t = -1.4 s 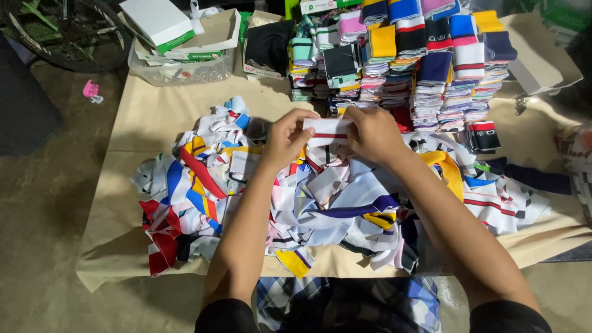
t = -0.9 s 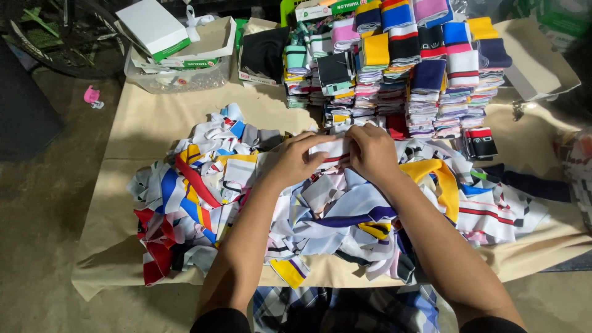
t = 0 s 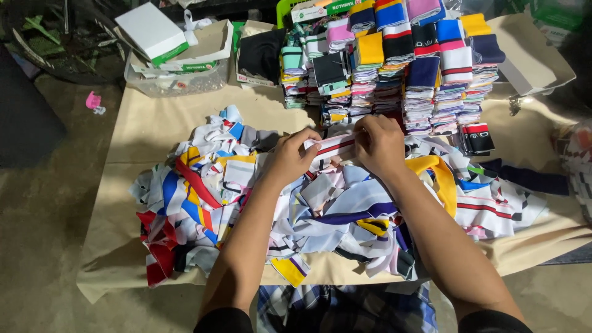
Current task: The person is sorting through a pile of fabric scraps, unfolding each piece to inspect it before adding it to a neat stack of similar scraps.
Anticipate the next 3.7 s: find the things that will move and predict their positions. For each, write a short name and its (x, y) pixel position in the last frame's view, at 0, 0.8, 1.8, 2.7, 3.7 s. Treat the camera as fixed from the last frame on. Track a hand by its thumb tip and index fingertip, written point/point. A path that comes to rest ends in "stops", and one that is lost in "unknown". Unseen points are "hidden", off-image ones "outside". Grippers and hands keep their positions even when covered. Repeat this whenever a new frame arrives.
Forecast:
white fabric strip with red and black stripe: (333, 148) (337, 142) (341, 138) (343, 143) (342, 144)
right hand: (360, 133)/(355, 131) (370, 123)/(366, 114) (365, 117)/(375, 106) (362, 116)/(367, 116) (362, 117)/(365, 119)

